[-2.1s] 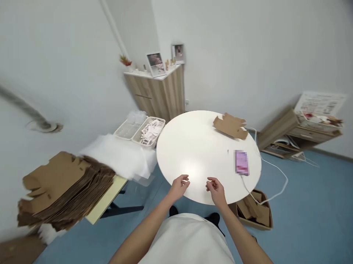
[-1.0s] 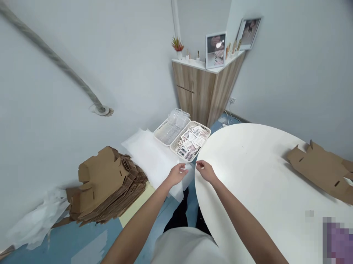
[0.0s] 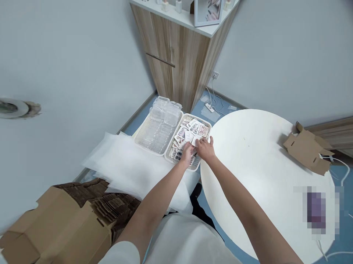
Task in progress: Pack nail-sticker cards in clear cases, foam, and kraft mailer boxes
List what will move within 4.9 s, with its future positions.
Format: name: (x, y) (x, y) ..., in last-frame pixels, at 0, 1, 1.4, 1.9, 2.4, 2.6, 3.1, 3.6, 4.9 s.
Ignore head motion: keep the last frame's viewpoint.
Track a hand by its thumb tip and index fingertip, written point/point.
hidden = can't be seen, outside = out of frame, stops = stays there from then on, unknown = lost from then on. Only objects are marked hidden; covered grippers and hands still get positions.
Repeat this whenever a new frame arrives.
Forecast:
white card with dark red nail stickers: (196, 141) (193, 172) (236, 199) (284, 238) (277, 231) (273, 225) (250, 205) (219, 187) (213, 166)
left hand: (192, 147)/(190, 142) (188, 172)/(189, 164) (229, 192)/(228, 181) (278, 248)/(282, 223) (269, 238)/(275, 217) (265, 231)/(271, 212) (242, 214)/(244, 199) (215, 194)/(215, 180) (205, 178)/(207, 162)
right hand: (197, 148)/(196, 142) (198, 177)/(198, 163) (239, 213)/(242, 188) (285, 252)/(289, 225) (280, 245)/(285, 225) (277, 240)/(281, 220) (257, 219)/(258, 200) (224, 196)/(224, 180) (214, 184)/(222, 169)

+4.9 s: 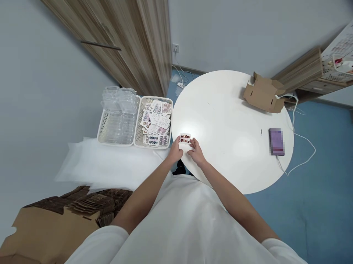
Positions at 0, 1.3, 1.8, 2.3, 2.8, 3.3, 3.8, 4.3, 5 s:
clear hinged plastic case: hidden hidden hidden hidden (124, 108) (126, 107) (125, 136) (154, 191) (257, 194)
left hand: (181, 151)/(180, 137) (183, 159)/(181, 148) (165, 177)/(162, 169) (138, 170)/(136, 163) (128, 122)/(120, 112) (126, 115)/(120, 105) (119, 140)/(118, 136) (148, 189)/(144, 181) (255, 198)/(250, 186)
right hand: (189, 152)/(194, 138) (200, 159)/(201, 147) (193, 156)/(194, 145) (155, 149)/(157, 145) (135, 116)/(139, 109) (132, 114)/(135, 105) (136, 137)/(136, 130) (167, 193)/(166, 183) (253, 201)/(252, 194)

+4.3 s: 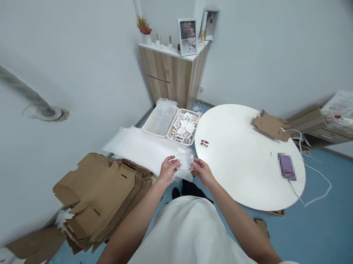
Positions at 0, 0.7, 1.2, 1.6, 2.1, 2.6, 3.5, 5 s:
clear hinged plastic case: (185, 161) (266, 183) (273, 185) (267, 181) (268, 178) (276, 176) (278, 178) (281, 176)
left hand: (179, 161)/(175, 158) (265, 187)/(261, 182) (267, 180)/(265, 181) (260, 175)/(258, 177) (261, 187)/(262, 167) (270, 185)/(268, 166) (277, 188)/(266, 167) (283, 186)/(272, 165)
right hand: (194, 164)/(193, 161) (264, 191)/(263, 188) (282, 189)/(274, 183) (277, 188)/(270, 182) (276, 185)/(272, 179) (276, 189)/(275, 175) (279, 190)/(276, 177) (278, 186)/(279, 175)

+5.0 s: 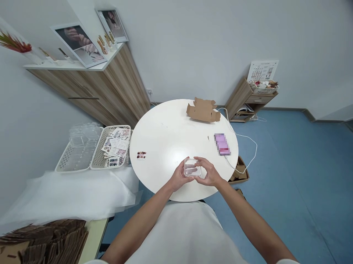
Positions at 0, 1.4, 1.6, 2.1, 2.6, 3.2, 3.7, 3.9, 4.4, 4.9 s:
clear hinged plastic case: (192, 169) (190, 167) (187, 166) (186, 168) (187, 166) (187, 159) stops
left hand: (194, 178)/(190, 158) (184, 173)/(186, 169) (184, 173)/(183, 168) (181, 173)/(181, 169) (181, 175)/(181, 170) (183, 171)/(182, 167) (181, 176)/(178, 170) (172, 179)/(170, 173) (134, 165)/(136, 155) (137, 163)/(140, 154)
right hand: (196, 178)/(195, 166) (193, 155)/(193, 155) (194, 157)/(192, 155) (191, 178)/(190, 171) (192, 177)/(192, 170) (192, 171)/(192, 164) (194, 171)/(193, 163) (194, 170)/(194, 163) (157, 169)/(158, 159) (146, 161)/(148, 152)

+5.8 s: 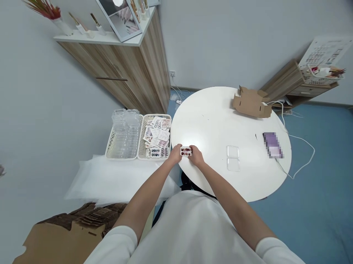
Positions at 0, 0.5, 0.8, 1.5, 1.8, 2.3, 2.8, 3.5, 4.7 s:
white card with dark red nail stickers: (186, 152) (200, 159) (219, 166) (235, 164) (235, 164) (233, 166) (236, 174) (242, 186) (243, 186)
clear hinged plastic case: (233, 158) (233, 158) (233, 158) (233, 158) (233, 158) (233, 161) (235, 168) (242, 179) (242, 185)
left hand: (180, 157)/(182, 147) (194, 165)/(196, 151) (212, 172)/(214, 159) (227, 170)/(228, 159) (228, 170)/(229, 157) (227, 169)/(228, 167) (230, 174)/(225, 169) (231, 183)/(229, 177) (233, 185)/(230, 178)
right hand: (190, 157)/(189, 148) (204, 165)/(205, 152) (222, 173)/(223, 160) (237, 171)/(236, 159) (237, 171)/(236, 158) (240, 175)/(236, 162) (245, 178)/(240, 168) (253, 177)/(247, 171) (249, 190)/(245, 184)

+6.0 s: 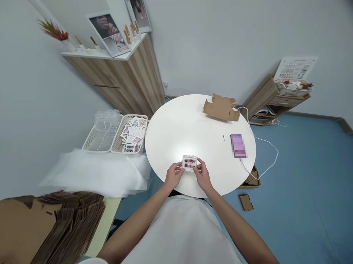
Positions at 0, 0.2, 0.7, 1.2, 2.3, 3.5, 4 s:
white card with dark red nail stickers: (190, 163) (181, 160) (158, 148) (156, 141) stops
clear hinged plastic case: (190, 163) (181, 160) (158, 147) (156, 140) stops
left hand: (184, 169)/(183, 163) (176, 166)/(175, 161) (155, 153)/(152, 148) (154, 147)/(151, 143) (150, 152)/(147, 147) (120, 188)/(117, 180) (119, 188)/(118, 181)
right hand: (195, 168)/(197, 159) (186, 165)/(188, 156) (161, 151)/(164, 143) (158, 145)/(161, 139) (164, 153)/(168, 147) (114, 171)/(117, 164) (116, 166)/(119, 162)

